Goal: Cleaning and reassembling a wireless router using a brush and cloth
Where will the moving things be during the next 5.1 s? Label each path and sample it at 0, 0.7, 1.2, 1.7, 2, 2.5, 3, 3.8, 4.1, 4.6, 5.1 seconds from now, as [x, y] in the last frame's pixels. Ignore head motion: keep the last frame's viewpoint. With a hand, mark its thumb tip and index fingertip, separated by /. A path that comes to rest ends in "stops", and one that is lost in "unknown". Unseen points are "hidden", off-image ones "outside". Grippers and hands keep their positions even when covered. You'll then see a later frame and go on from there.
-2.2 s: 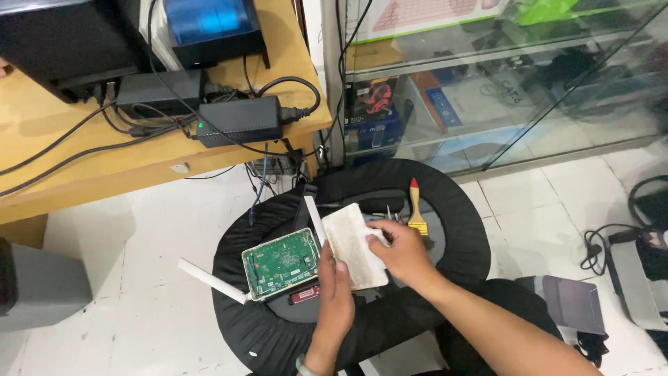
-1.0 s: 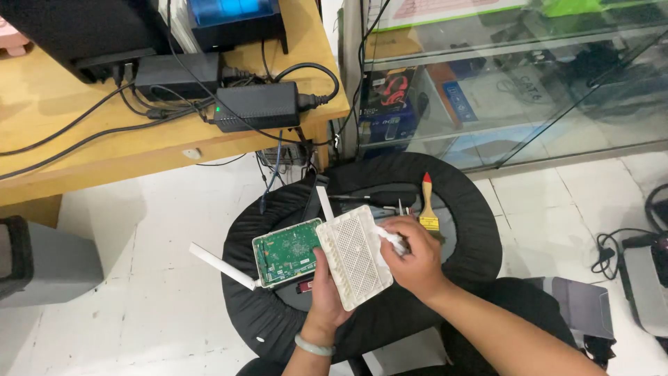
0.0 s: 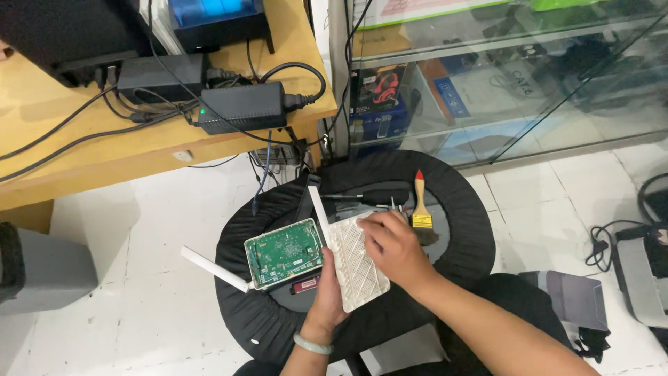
white perforated router cover: [357, 261] [353, 261] [333, 251] [342, 256] [345, 256] [346, 256] [349, 258] [356, 266] [356, 267] [365, 271] [366, 272]
crumpled white wipe cloth: [363, 219] [350, 239] hidden hidden hidden [357, 263] [361, 272] hidden hidden [379, 233] [362, 241]
left hand: [326, 249]/[361, 236] [326, 248]/[358, 236] [298, 243]/[349, 226] [314, 248]/[347, 234] [315, 247]/[350, 232] [314, 246]/[352, 230] [318, 249]/[358, 232] [332, 249]/[367, 240] [332, 250]/[365, 239] [334, 247]/[374, 243] [338, 248]/[370, 243]
right hand: [365, 232]/[356, 223] [356, 245]/[349, 240] [358, 279]/[356, 287] [351, 264]/[340, 261] [351, 266]/[343, 264] [352, 260]/[343, 255] [350, 267]/[345, 263] [352, 252]/[346, 254] [361, 263]/[353, 272] [365, 229]/[363, 226] [367, 248]/[351, 251]

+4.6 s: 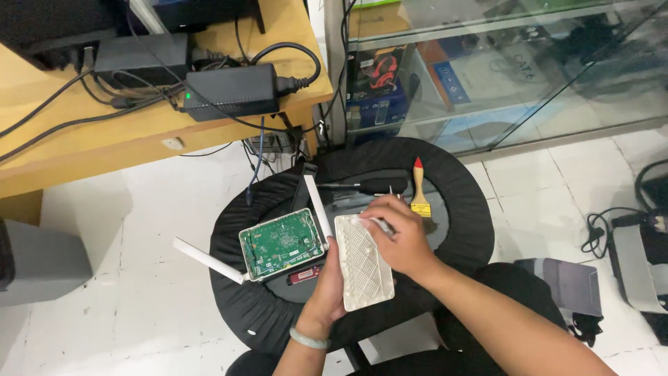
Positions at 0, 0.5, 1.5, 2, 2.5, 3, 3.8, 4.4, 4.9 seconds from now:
white perforated router cover: [363, 261] [364, 262] [362, 264] [351, 256] [343, 249] [338, 246] [331, 248] [319, 249] [317, 249]
crumpled white wipe cloth: [378, 223] [360, 232] [352, 231] [356, 259] hidden hidden hidden [369, 274] [348, 291]
left hand: [332, 238]/[372, 233] [336, 239]/[368, 233] [333, 243]/[360, 232] [323, 242]/[354, 230] [310, 238]/[364, 226] [314, 239]/[354, 229] [300, 239]/[349, 228] [284, 239]/[322, 220] [288, 245]/[318, 221]
right hand: [363, 219]/[362, 216] [365, 239]/[349, 242] [353, 239]/[347, 228] [353, 261]/[344, 257] [355, 279]/[346, 278] [350, 265]/[340, 262] [344, 276]/[336, 278] [354, 274]/[350, 274] [344, 292]/[336, 288]

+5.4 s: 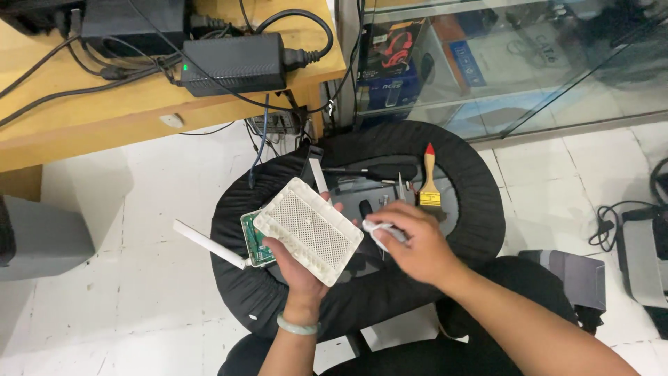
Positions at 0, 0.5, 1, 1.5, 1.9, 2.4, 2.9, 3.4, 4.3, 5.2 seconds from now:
white perforated router cover: [309, 231] [305, 230] [319, 232] [354, 243] [360, 245] [362, 248] [363, 248] [349, 248] [349, 248] [353, 252]
crumpled white wipe cloth: [382, 231] [345, 265] [360, 263] [385, 222] [377, 225] [381, 228] [384, 232] [401, 218] [404, 192] [404, 196]
left hand: [262, 239]/[296, 196] [272, 249]/[302, 198] [279, 241]/[328, 199] [326, 245]/[350, 229] [341, 254]/[362, 229] [340, 253]/[359, 237] [342, 249]/[361, 242] [299, 241]/[362, 208] [297, 242]/[364, 207] [301, 245]/[368, 212]
right hand: [377, 232]/[368, 222] [349, 266]/[341, 264] [362, 264]/[358, 267] [372, 217]/[368, 208] [374, 209]/[373, 208] [376, 214]/[382, 210] [382, 216]/[379, 214] [403, 204]/[402, 191] [416, 192]/[426, 191] [425, 185]/[417, 180]

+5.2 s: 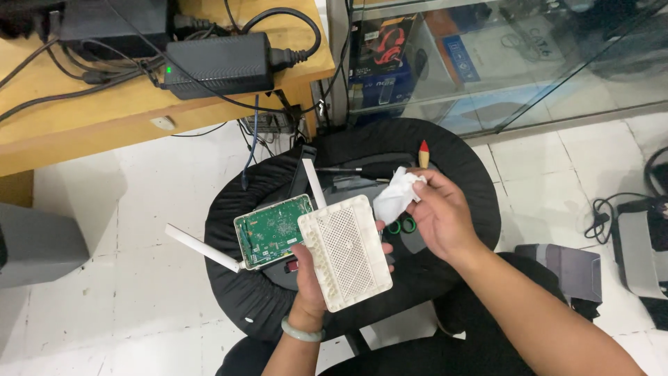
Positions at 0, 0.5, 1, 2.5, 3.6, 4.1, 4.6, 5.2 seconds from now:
white perforated router cover: [345, 253] [343, 250] [342, 251] [351, 257] [362, 261] [342, 242] [329, 234] [339, 228]
crumpled white wipe cloth: [397, 195] [386, 216] [400, 198] [393, 225] [396, 215] [404, 197] [353, 223] [372, 217]
left hand: [293, 247]/[361, 212] [293, 247]/[344, 222] [291, 249]/[357, 211] [303, 252]/[363, 232] [320, 236]/[383, 226] [291, 226]/[348, 204] [288, 218]/[328, 196] [300, 226]/[332, 202]
right hand: [417, 183]/[409, 179] [378, 227]/[381, 203] [398, 198]/[397, 188] [376, 230]/[393, 234] [386, 224]/[380, 216] [399, 197]/[407, 183] [353, 233]/[347, 227] [358, 214]/[357, 211]

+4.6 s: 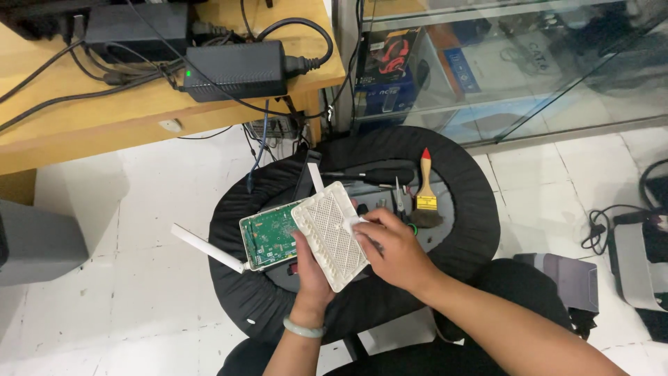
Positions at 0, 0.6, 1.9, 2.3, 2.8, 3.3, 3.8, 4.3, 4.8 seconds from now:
white perforated router cover: [333, 236] [342, 231] [343, 235] [348, 236] [344, 234] [353, 236] [350, 237] [352, 236] [337, 230]
crumpled white wipe cloth: [357, 226] [374, 221] [372, 222] [377, 208] [377, 218] [378, 215] [373, 220] stops
left hand: [293, 220]/[333, 199] [304, 228]/[336, 205] [307, 228]/[345, 207] [314, 229]/[350, 209] [310, 229]/[347, 207] [331, 232]/[357, 217] [326, 231]/[350, 214] [325, 230]/[350, 215] [298, 228]/[335, 203]
right hand: [356, 236]/[350, 230] [361, 218]/[359, 215] [365, 220]/[366, 214] [386, 205]/[377, 193] [374, 219]/[370, 208] [373, 218]/[374, 209] [367, 222]/[367, 213] [372, 222]/[368, 208] [365, 222]/[363, 215]

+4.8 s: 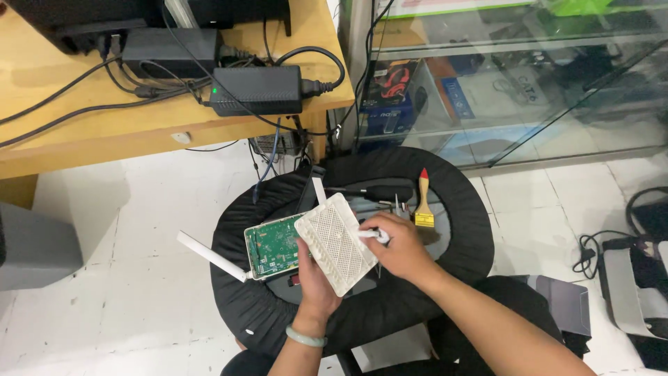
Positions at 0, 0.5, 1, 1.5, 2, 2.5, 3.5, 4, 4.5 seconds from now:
white perforated router cover: [337, 243] [337, 244] [338, 244] [325, 236] [326, 241] [324, 240] [329, 243] [323, 241] [315, 239]
crumpled white wipe cloth: [375, 235] [372, 232] [369, 238] [377, 233] [378, 233] [353, 266] [350, 275] [355, 270] [351, 277]
left hand: [300, 239]/[335, 217] [302, 239]/[334, 219] [303, 239]/[333, 219] [283, 231]/[324, 210] [276, 237]/[324, 208] [281, 249]/[329, 211] [289, 242]/[344, 217] [280, 243]/[324, 209] [270, 246]/[303, 211]
right hand: [364, 237]/[362, 230] [360, 236]/[360, 223] [363, 244]/[357, 229] [365, 238]/[363, 223] [374, 233]/[370, 218] [349, 267]/[343, 246] [358, 270]/[337, 267] [370, 264]/[344, 263] [359, 267]/[337, 264]

